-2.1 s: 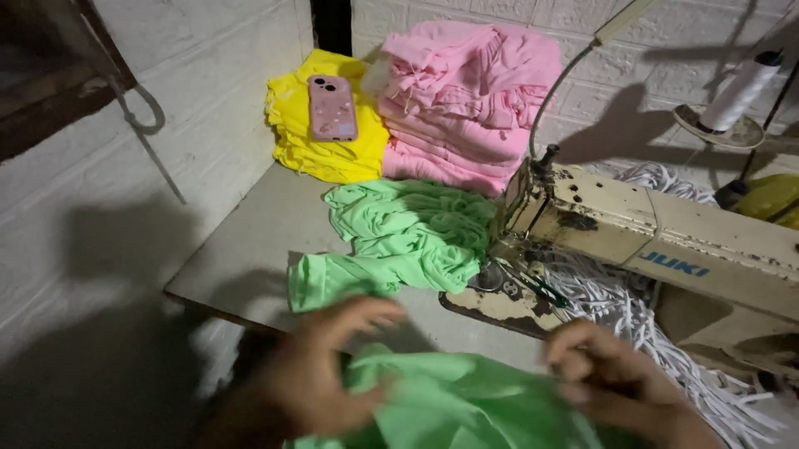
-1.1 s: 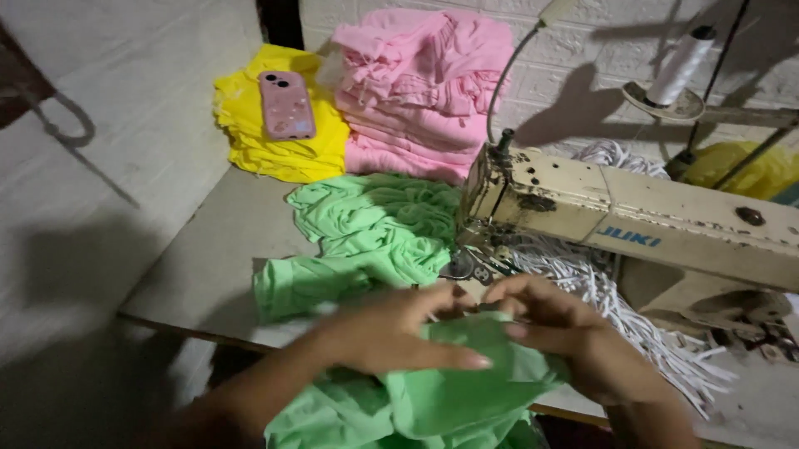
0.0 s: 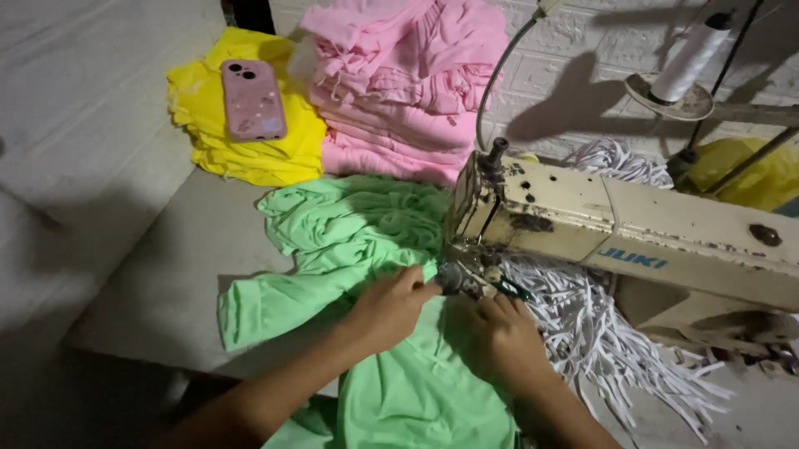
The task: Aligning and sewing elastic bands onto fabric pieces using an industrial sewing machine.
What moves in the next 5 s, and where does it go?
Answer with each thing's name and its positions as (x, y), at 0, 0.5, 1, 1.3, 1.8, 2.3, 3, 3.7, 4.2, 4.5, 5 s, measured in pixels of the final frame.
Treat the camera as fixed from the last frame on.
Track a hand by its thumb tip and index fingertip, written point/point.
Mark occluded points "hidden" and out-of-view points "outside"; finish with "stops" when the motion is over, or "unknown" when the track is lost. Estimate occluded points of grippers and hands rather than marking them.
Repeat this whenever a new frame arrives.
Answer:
light green fabric piece: (422, 380) (435, 315) (431, 341) stops
white elastic band: hidden hidden (556, 329) (515, 348) (435, 320) (476, 393) (447, 338) (402, 310) (438, 360) (445, 358) (430, 350)
left hand: (414, 301)/(434, 290) (409, 280)/(432, 271) (411, 214)/(415, 211) (473, 311)/(471, 312) (332, 291)/(342, 321) (467, 386)/(465, 365) (380, 335)/(376, 355) (262, 280)/(276, 279) (426, 322)/(427, 329) (447, 317)/(440, 342) (442, 318)/(442, 337)
right hand: (468, 336)/(466, 310) (453, 283)/(457, 295) (553, 300)/(553, 287) (510, 374)/(497, 353) (546, 352)/(532, 374) (457, 405)/(463, 415) (530, 348)/(527, 346) (557, 338)/(550, 336) (478, 340)/(475, 341) (455, 332)/(453, 329) (461, 337)/(457, 321)

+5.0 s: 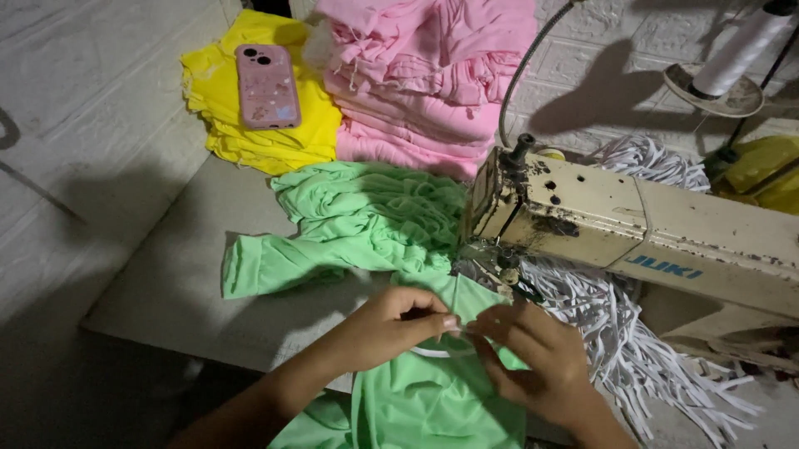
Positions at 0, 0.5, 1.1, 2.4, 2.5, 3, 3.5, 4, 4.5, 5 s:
light green fabric piece: (434, 393) (434, 393) (434, 393) (454, 322) (456, 319) (455, 315) (457, 304) (453, 313) (455, 305) (474, 323)
white elastic band: (443, 352) (438, 337) (454, 324) (453, 342) (456, 344) (451, 339) (449, 319) (448, 316) (468, 308) (484, 309)
left hand: (457, 319)/(455, 338) (453, 312)/(454, 322) (455, 281)/(450, 286) (448, 305)/(456, 302) (449, 299)/(458, 299) (432, 299)/(442, 299) (441, 275)/(446, 268) (430, 269)/(450, 268) (444, 281)/(463, 275) (494, 324)/(466, 267)
right hand: (476, 340)/(473, 324) (476, 336)/(469, 321) (468, 287)/(461, 284) (464, 315)/(461, 300) (463, 308)/(460, 298) (460, 310)/(454, 296) (488, 311)/(478, 294) (499, 322)/(516, 334) (490, 296)/(499, 301) (731, 354)/(719, 335)

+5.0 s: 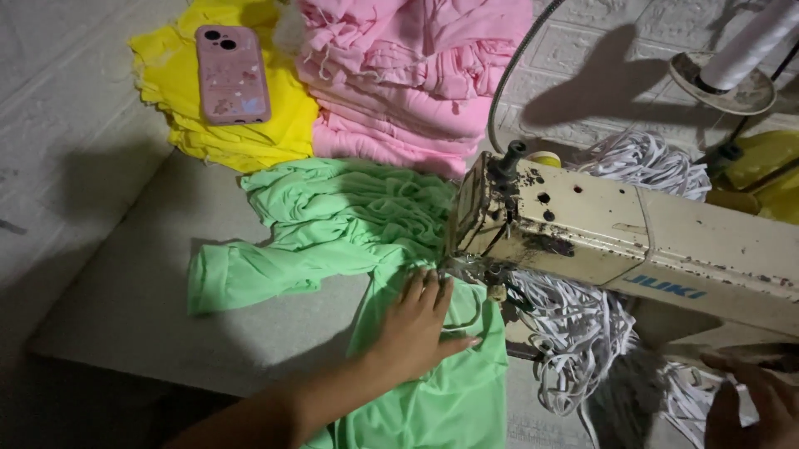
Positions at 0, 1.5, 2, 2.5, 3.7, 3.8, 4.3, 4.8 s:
light green fabric piece: (443, 380) (441, 380) (405, 345) (397, 340) (397, 365) (394, 367) (392, 355) (332, 328)
white elastic band: (467, 322) (469, 320) (445, 299) (430, 312) (418, 320) stops
dark green thread snips: (514, 301) (514, 301) (514, 301) hidden (465, 291) (463, 292) (511, 301) (511, 301)
left hand: (477, 341)/(447, 278) (476, 352)/(447, 283) (401, 342)/(446, 287) (382, 303)/(436, 290) (446, 234)/(434, 241) (440, 240)/(442, 246) (413, 437)/(396, 385) (276, 350)/(290, 353)
right hand: (726, 376)/(713, 353) (676, 397)/(734, 368) unknown

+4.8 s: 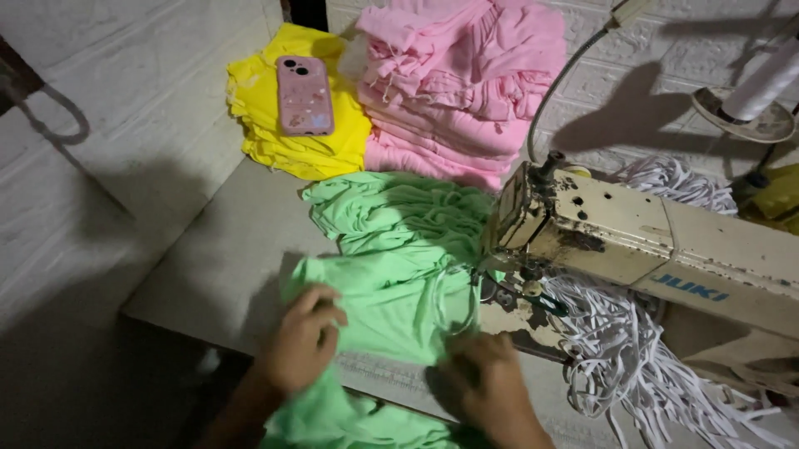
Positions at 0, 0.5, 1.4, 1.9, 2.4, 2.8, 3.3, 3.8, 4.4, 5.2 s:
light green fabric piece: (381, 312) (399, 338) (407, 351) (396, 340) (408, 319) (423, 311) (398, 285) (384, 276) (405, 320) (397, 328)
left hand: (332, 327)/(343, 330) (453, 346)/(424, 345) outside/(451, 433) outside/(457, 399) (451, 422)/(459, 371) (419, 405)/(465, 361) (438, 351)/(466, 309) (452, 329)/(452, 285) (449, 446)/(435, 393) outside/(456, 411)
right hand: (434, 371)/(446, 359) (454, 436)/(439, 417) (494, 448)/outside outside/(466, 385) (450, 447)/(443, 420) (453, 424)/(459, 425) (446, 385)/(456, 356) (457, 327)/(464, 312) outside/(446, 430) (463, 448)/(473, 418)

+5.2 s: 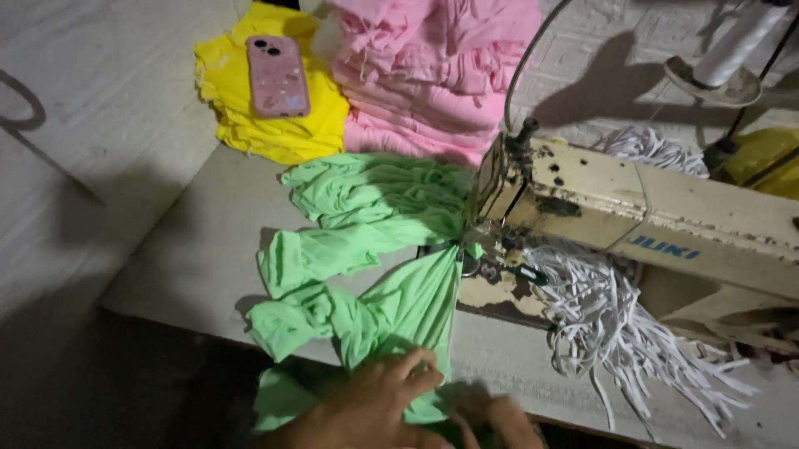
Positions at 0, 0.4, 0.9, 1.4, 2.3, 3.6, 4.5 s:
light green fabric piece: (381, 312) (377, 317) (380, 317) (380, 294) (356, 274) (372, 281) (373, 277)
left hand: (442, 443)/(440, 388) (432, 426)/(433, 383) outside/(432, 407) (434, 398)/(462, 354) (430, 332)/(448, 285) (446, 305)/(400, 310) (436, 318)/(405, 324)
right hand: (451, 425)/(460, 396) (455, 430)/(453, 426) (441, 430)/(445, 412) (445, 414)/(442, 402) (433, 346)/(445, 321) (477, 306)/(465, 297) (466, 271)/(462, 267)

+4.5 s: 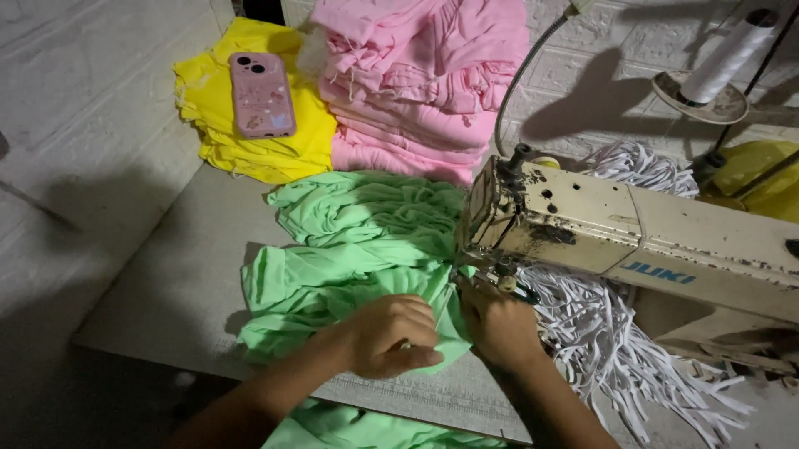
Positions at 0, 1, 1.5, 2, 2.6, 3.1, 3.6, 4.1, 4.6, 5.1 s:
light green fabric piece: (368, 306) (385, 337) (388, 329) (380, 314) (351, 284) (355, 287) (357, 284) (349, 263) stops
dark green thread snips: (519, 292) (519, 292) (519, 292) (519, 292) (519, 292) (519, 292) (519, 292) (519, 292) (505, 287) (491, 283)
left hand: (437, 359)/(403, 360) outside/(408, 394) outside/(459, 403) (405, 415)/(450, 357) (419, 349)/(445, 296) (443, 368)/(461, 320) (448, 344)/(447, 298) (440, 254)/(453, 255) (458, 252)/(457, 254) (452, 253)/(452, 254)
right hand: (464, 293)/(459, 289) (474, 440)/outside unknown

